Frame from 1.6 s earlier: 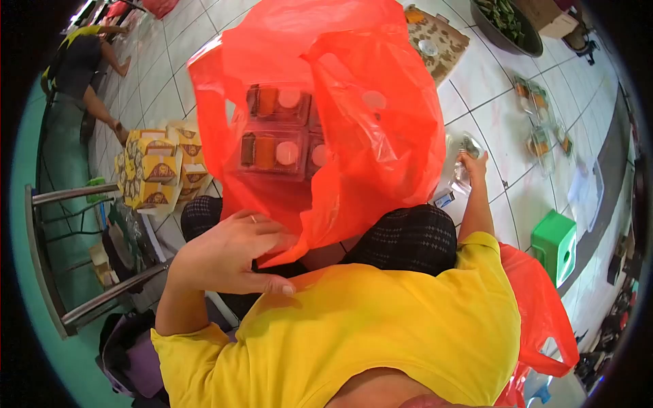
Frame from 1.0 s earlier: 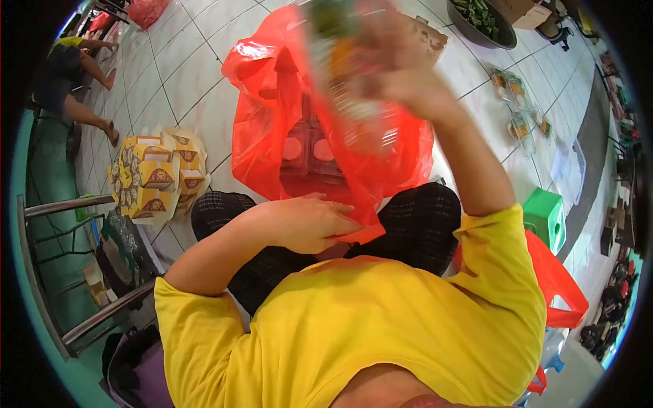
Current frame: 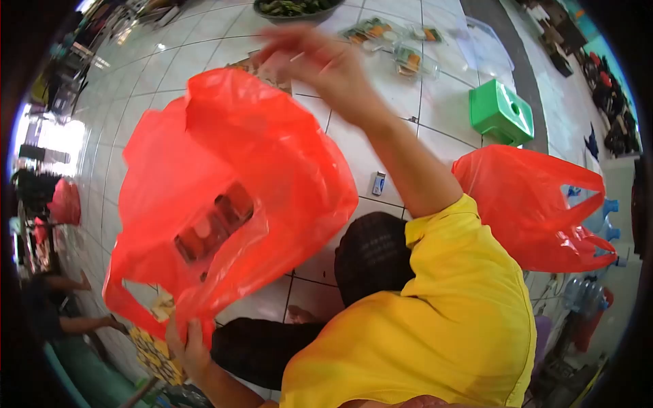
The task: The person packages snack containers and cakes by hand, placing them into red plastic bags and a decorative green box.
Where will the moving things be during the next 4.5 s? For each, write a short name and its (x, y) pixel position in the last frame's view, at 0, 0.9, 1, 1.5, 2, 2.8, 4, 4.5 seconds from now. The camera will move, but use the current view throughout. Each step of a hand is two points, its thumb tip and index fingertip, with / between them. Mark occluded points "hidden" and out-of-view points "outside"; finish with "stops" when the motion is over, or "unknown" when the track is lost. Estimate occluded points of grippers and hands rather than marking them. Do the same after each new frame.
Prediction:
red plastic bag: (230, 194) (265, 120) (247, 156) (218, 278) (235, 264) (264, 144) (260, 223) (243, 245)
clear plastic snack container: (410, 61) (413, 67) (413, 76) (340, 41) (167, 239) (305, 186) hidden hidden
clear plastic snack container: (412, 69) (412, 69) (412, 69) (412, 69) (412, 69) hidden (401, 67) (369, 140)
left hand: (190, 318)/(183, 306) (330, 177)/(341, 161) (360, 181)/(363, 181) (288, 305)/(301, 271) (146, 262)/(151, 238) (300, 177)/(283, 145) (264, 203)/(251, 181) (194, 262)/(177, 248)
right hand: (287, 76)/(272, 54) (432, 81)/(432, 83) (432, 86)/(432, 88) (394, 51)/(382, 39) (229, 256)/(194, 221) (321, 86)/(315, 36) (393, 90)/(395, 82) (378, 128)/(391, 116)

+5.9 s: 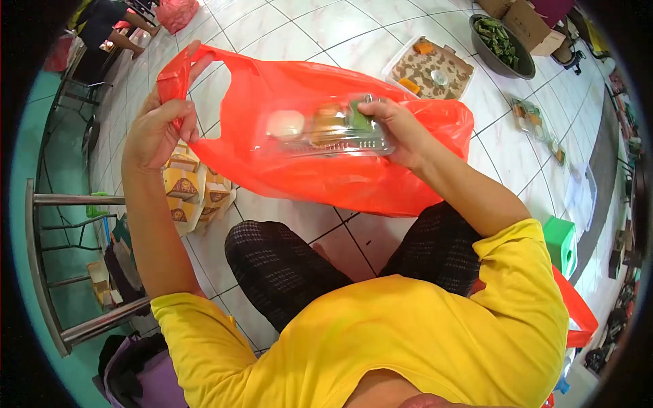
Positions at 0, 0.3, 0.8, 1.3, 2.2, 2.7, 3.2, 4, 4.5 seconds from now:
red plastic bag: (321, 143) (337, 141) (399, 137) (382, 160) (382, 160) (382, 160) (382, 160) (382, 160) (385, 148)
clear plastic snack container: (556, 151) (556, 151) (556, 151) (556, 151) (556, 151) (556, 151) (548, 143) (511, 170) (476, 191)
left hand: (190, 96)/(200, 58) (188, 96)/(191, 70) (462, 137)/(475, 125) (466, 173)/(463, 166) (484, 172)/(487, 142) stops
right hand: (360, 106)/(358, 104) (329, 107)/(333, 103) (536, 116)/(535, 117) (524, 158)/(521, 159) (542, 153)/(541, 154) (549, 153)/(546, 152) (533, 140)/(531, 140) unknown

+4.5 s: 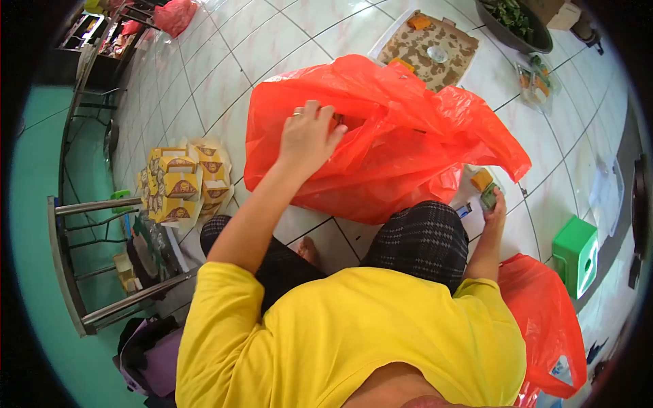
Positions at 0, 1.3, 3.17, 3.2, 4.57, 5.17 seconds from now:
red plastic bag: (372, 138) (296, 147) (350, 96) (349, 91) (350, 76) (337, 112)
clear plastic snack container: (482, 186) (269, 166) hidden hidden hidden hidden
clear plastic snack container: (535, 82) (535, 82) (535, 82) (535, 82) (506, 156) (503, 171)
clear plastic snack container: (533, 91) (533, 91) (533, 91) (533, 91) (489, 152) (487, 160)
left hand: (338, 136)/(330, 113) (167, 221)/(159, 145) (121, 133)/(132, 104) (125, 130)/(134, 104) (315, 146)/(291, 71) (242, 210)/(228, 177)
right hand: (496, 188)/(494, 185) (310, 139)/(308, 144) (572, 29)/(570, 19) (567, 52)/(568, 46) (515, 169)/(539, 181) (519, 179)/(517, 174)

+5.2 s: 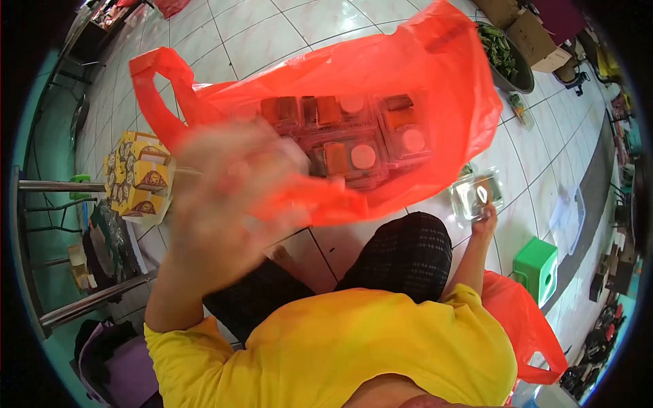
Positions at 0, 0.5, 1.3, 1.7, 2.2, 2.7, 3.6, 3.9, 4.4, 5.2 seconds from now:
red plastic bag: (342, 122) (311, 127) (298, 128) (376, 129) (368, 128) (344, 137) (314, 149) (304, 150) (334, 115) (310, 126)
clear plastic snack container: (477, 194) (534, 81) (328, 101) hidden hidden hidden hidden hidden hidden hidden
clear plastic snack container: (461, 175) (461, 175) (461, 175) (461, 175) (495, 159) (541, 134) (339, 156) (329, 150) hidden hidden
left hand: (280, 204)/(290, 162) (123, 124)/(119, 98) (124, 128)/(125, 94) (107, 103)/(85, 104) (310, 194)/(316, 176) (327, 276)/(337, 256) (310, 254)/(315, 251) (297, 252)/(305, 251) (229, 175)/(228, 176) (455, 185)/(456, 149)
right hand: (490, 202)/(487, 197) (584, 67)/(552, 27) (350, 93)/(359, 89) (552, 147)/(546, 136) (461, 185)/(463, 188) (547, 159)/(551, 146) (363, 153)/(359, 150) (344, 165)/(336, 168) (604, 98)/(593, 88) (513, 122)/(525, 122)

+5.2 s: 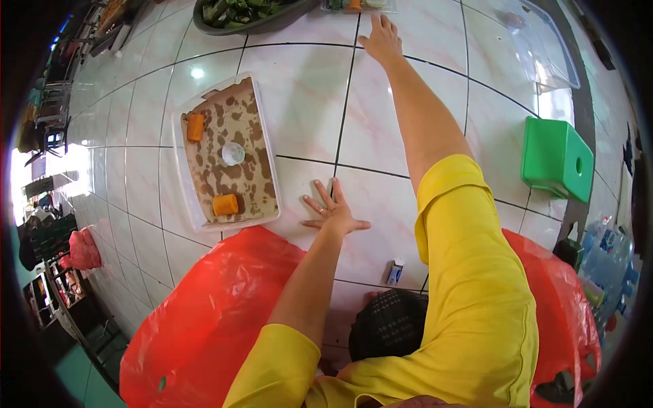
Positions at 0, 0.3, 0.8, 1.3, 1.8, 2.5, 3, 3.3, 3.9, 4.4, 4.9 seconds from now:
red plastic bag: (214, 321) (214, 321) (214, 321) (214, 321) (214, 321) (253, 320) (247, 321) (246, 310) (271, 264) (236, 246) (216, 270)
clear plastic snack container: (357, 5) (357, 5) (372, 42) (381, 184) (319, 333) (239, 366) (239, 374) (248, 330) (253, 351) hidden hidden
left hand: (369, 224)/(333, 178) (369, 225)/(331, 181) (369, 225)/(332, 179) (363, 230)/(354, 199) outside outside outside outside (239, 358)/(218, 344) (239, 336)/(216, 321) (169, 329)/(145, 318)
right hand: (361, 36)/(374, 13) (347, 19)/outside (367, 79)/(371, 50) (389, 186)/(402, 175) (347, 391)/(318, 325) (235, 374)/(232, 356) (212, 370)/(207, 357) (237, 322)/(211, 304) (228, 335)/(218, 323) (212, 317)/(210, 311) outside/(221, 395)

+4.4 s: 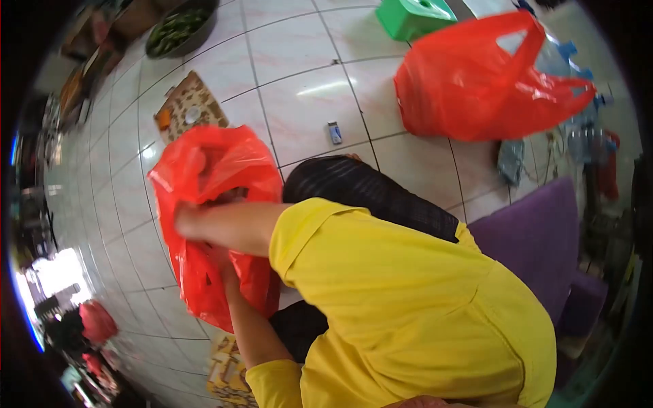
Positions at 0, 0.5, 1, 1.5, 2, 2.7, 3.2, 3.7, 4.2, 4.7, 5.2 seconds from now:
red plastic bag: (219, 214) (205, 230) (226, 238) (214, 231) (219, 223) stops
red plastic bag: (480, 82) (480, 82) (480, 82) (480, 82) (499, 85) (449, 27) (294, 26) (287, 31) stops
green cardboard box with white lid: hidden hidden hidden (499, 62) (499, 62) (499, 62) (499, 62) (499, 62) (498, 77) (454, 10) outside
left hand: (224, 240)/(201, 235) (156, 250)/(135, 251) (246, 299)/(236, 267) (245, 252)/(234, 259) (540, 36)/(521, 34) outside outside (467, 166)/(434, 163) (484, 170)/(461, 174) (466, 8)/(441, 13) outside
right hand: (194, 225)/(193, 222) (175, 169)/(175, 162) (220, 170)/(201, 162) (428, 118)/(418, 74) (571, 75)/(570, 77) unknown

